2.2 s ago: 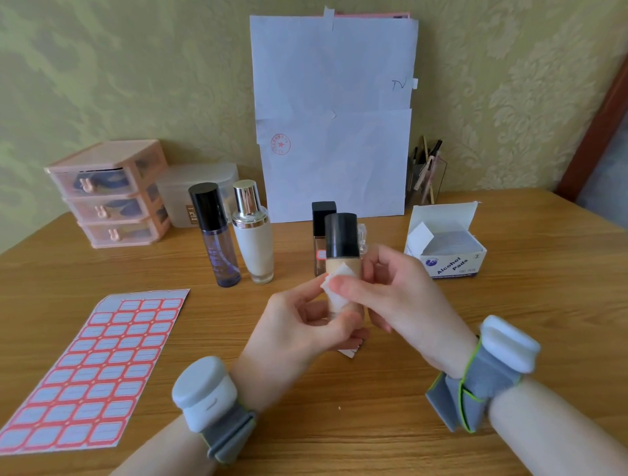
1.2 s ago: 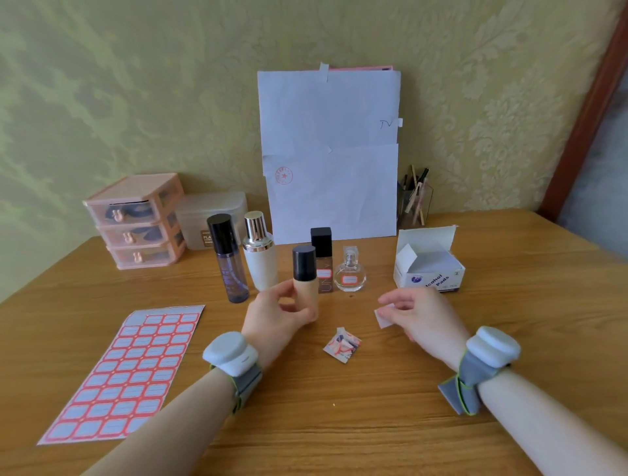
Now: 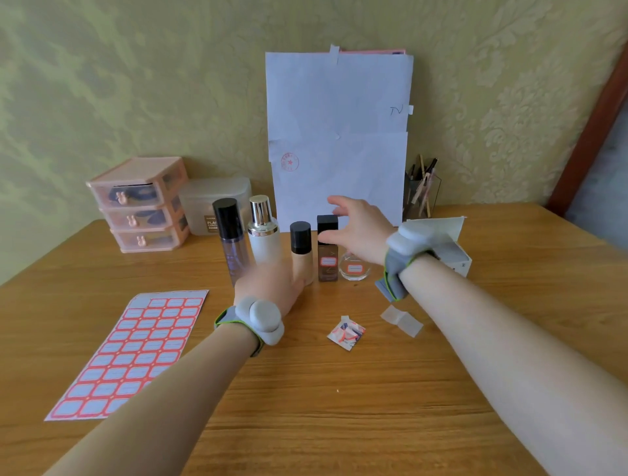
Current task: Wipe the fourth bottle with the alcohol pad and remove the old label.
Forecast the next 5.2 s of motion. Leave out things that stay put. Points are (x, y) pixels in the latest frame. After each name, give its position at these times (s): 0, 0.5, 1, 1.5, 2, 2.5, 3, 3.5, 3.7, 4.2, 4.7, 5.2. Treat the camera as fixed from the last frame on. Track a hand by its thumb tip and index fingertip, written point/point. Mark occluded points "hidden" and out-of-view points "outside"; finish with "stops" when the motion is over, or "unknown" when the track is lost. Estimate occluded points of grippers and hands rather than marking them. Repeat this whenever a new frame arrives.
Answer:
brown square UNNY foundation bottle: (328, 249) (326, 251) (330, 267) (327, 262) (327, 260) (329, 264) (326, 263) (327, 265) (320, 259) (326, 265) stops
small red-bordered white label: (329, 261) (325, 265) (330, 279) (331, 272) (337, 274) (339, 275) (335, 275) (336, 275) (331, 272) (335, 278) stops
left hand: (300, 273)/(285, 282) (306, 276)/(303, 291) (326, 289)/(340, 278) (330, 302)/(344, 270) (336, 304)/(341, 272) (335, 308)/(340, 272) (332, 305)/(337, 272) (332, 304)/(341, 274) (329, 301)/(335, 271) (337, 307)/(338, 277) stops
right hand: (318, 233)/(328, 195) (325, 251)/(316, 219) (331, 257)/(332, 227) (337, 268)/(341, 253) (330, 279)/(344, 276) (334, 275)/(352, 272) (329, 279)/(344, 270) (346, 264)/(343, 261) (331, 282)/(329, 273) (336, 285)/(338, 283) (334, 282)/(335, 281) (336, 283)/(339, 283)

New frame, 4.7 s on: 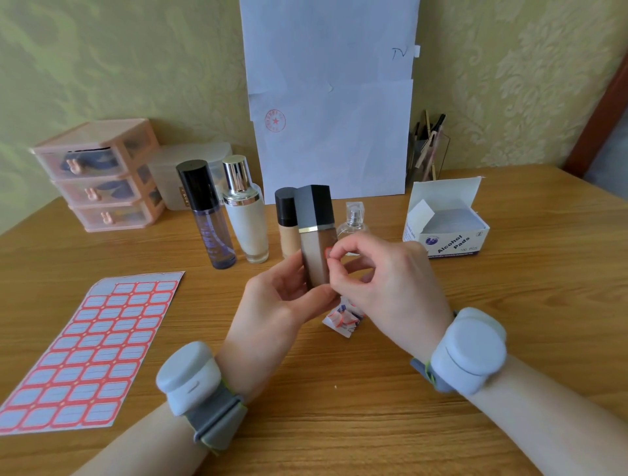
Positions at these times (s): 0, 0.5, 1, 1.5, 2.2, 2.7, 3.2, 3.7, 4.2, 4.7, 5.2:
brown square UNNY foundation bottle: (318, 241) (317, 240) (318, 238) (318, 240) (315, 239) (312, 236) (298, 233) (303, 233) (327, 242) (327, 240) (322, 236)
small red-bordered white label: (330, 254) (330, 254) (329, 250) (330, 251) (337, 242) (360, 234) (341, 314) (341, 315) hidden hidden hidden
left hand: (332, 291)/(335, 256) (335, 291)/(336, 257) (331, 288)/(335, 252) (330, 288)/(332, 249) (322, 281)/(336, 248) (317, 276)/(335, 249) (305, 272)/(320, 245) (309, 274)/(327, 246) (330, 288)/(351, 251) (332, 286)/(354, 248) (324, 283)/(350, 248)
right hand: (328, 258)/(329, 256) (331, 259)/(335, 259) (333, 253)/(331, 252) (329, 248)/(336, 256) (347, 238)/(343, 249) (362, 227)/(363, 240) (337, 307)/(339, 310) (336, 298)/(340, 305) (343, 255)/(342, 239) (349, 249)/(342, 235) (344, 246)/(339, 237)

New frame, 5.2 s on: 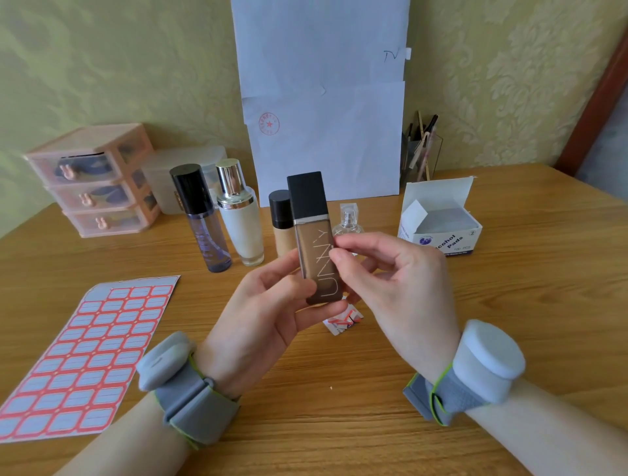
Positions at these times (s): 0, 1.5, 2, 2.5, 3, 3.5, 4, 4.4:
brown square UNNY foundation bottle: (315, 238) (323, 244) stops
left hand: (318, 284)/(343, 249) (318, 290)/(352, 255) (315, 285)/(357, 266) (318, 288)/(353, 267) (321, 290)/(350, 265) (320, 291)/(352, 268) (319, 289)/(351, 267) (320, 289)/(349, 261)
right hand: (337, 248)/(332, 238) (340, 249)/(344, 265) (338, 253)/(341, 219) (337, 255)/(343, 207) (335, 261)/(340, 205) (344, 250)/(343, 207) (347, 242)/(346, 208) (353, 247)/(343, 213)

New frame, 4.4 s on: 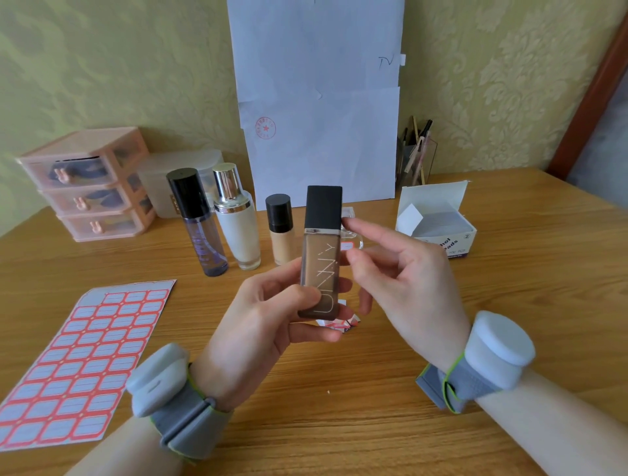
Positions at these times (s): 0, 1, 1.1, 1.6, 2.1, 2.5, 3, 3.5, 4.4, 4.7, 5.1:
brown square UNNY foundation bottle: (321, 252) (309, 242) (306, 237) (315, 243) stops
white alcohol pad: hidden hidden hidden hidden hidden hidden hidden hidden (389, 285) (347, 229) (322, 257)
left hand: (317, 292)/(345, 264) (316, 283)/(331, 253) (313, 280)/(327, 249) (320, 285)/(333, 250) (323, 285)/(337, 254) (325, 285)/(336, 251) (323, 287)/(335, 255) (315, 281)/(334, 253) (323, 282)/(328, 254) (318, 284)/(334, 253) (330, 282)/(338, 256)
right hand: (349, 250)/(340, 217) (345, 254)/(333, 260) (346, 250)/(329, 250) (333, 256)/(331, 259) (338, 255)/(332, 259) (336, 256)/(329, 255) (335, 258)/(331, 258) (359, 244)/(344, 251) (386, 275)/(389, 284) (360, 218)/(347, 221) (325, 254)/(326, 237)

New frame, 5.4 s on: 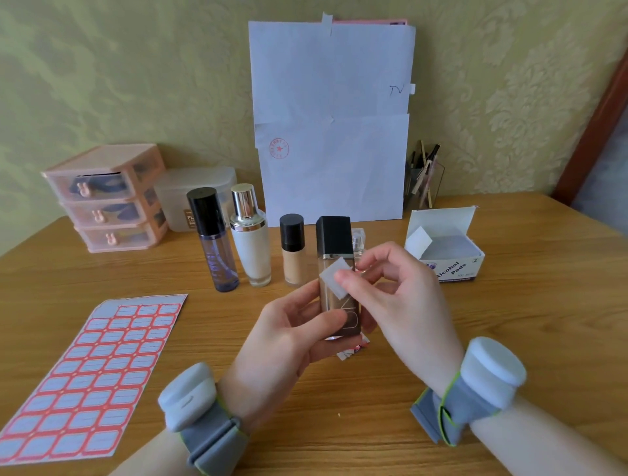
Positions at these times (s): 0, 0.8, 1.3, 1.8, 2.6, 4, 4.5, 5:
brown square UNNY foundation bottle: (339, 276) (326, 265) (331, 271) (348, 280) (350, 275) (347, 275) (336, 264) (341, 273)
white alcohol pad: (337, 278) (373, 252) (335, 284) (346, 265) (333, 296) (349, 283) (371, 249) (345, 285)
left hand: (348, 310)/(357, 279) (337, 304)/(348, 277) (338, 308)/(351, 277) (355, 328)/(363, 287) (351, 325)/(359, 290) (349, 326)/(358, 286) (340, 318)/(355, 279) (349, 325)/(357, 283)
right hand: (340, 273)/(356, 270) (375, 251)/(382, 253) (339, 284)/(336, 287) (346, 268)/(351, 277) (332, 292)/(354, 286) (338, 288)/(348, 286) (366, 258)/(354, 272) (330, 290)/(350, 299)

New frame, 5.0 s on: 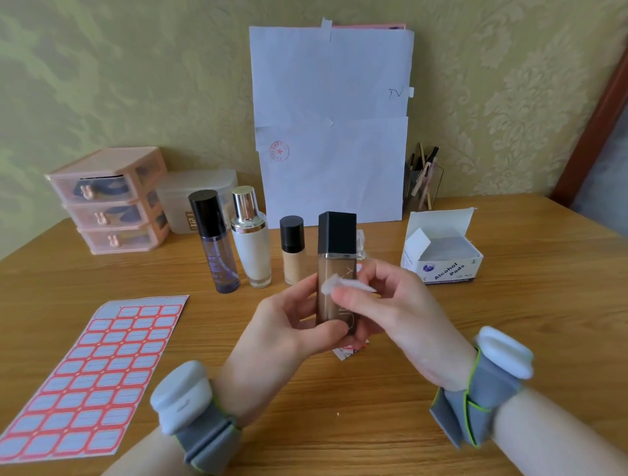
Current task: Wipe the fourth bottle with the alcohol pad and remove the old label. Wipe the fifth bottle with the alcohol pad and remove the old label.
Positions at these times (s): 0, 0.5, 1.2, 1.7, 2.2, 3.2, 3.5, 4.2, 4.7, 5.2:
brown square UNNY foundation bottle: (338, 272) (337, 252) (341, 266) (327, 258) (323, 241) stops
round clear glass perfume bottle: (361, 251) (361, 251) (361, 251) (361, 251) (361, 251) (346, 262) (336, 278) (336, 282) (331, 283) (331, 280)
white alcohol pad: (344, 286) (400, 258) (395, 325) (395, 325) (395, 325) (395, 325) (395, 325) hidden hidden hidden
left hand: (348, 325)/(356, 284) (332, 295)/(336, 270) (327, 293)/(313, 260) (323, 282)/(306, 282) (318, 273)/(307, 296) (337, 301)/(315, 242) (338, 310)/(321, 255) (345, 313)/(326, 255) (339, 308)/(324, 255) (336, 304)/(322, 249)
right hand: (329, 290)/(349, 299) (397, 268)/(392, 277) (417, 289)/(392, 273) (346, 272)/(331, 260) (392, 238)/(374, 238) (345, 263)/(344, 250) (342, 275)/(348, 271) (343, 280)/(343, 281) (335, 292)/(338, 295) (335, 288)/(338, 289)

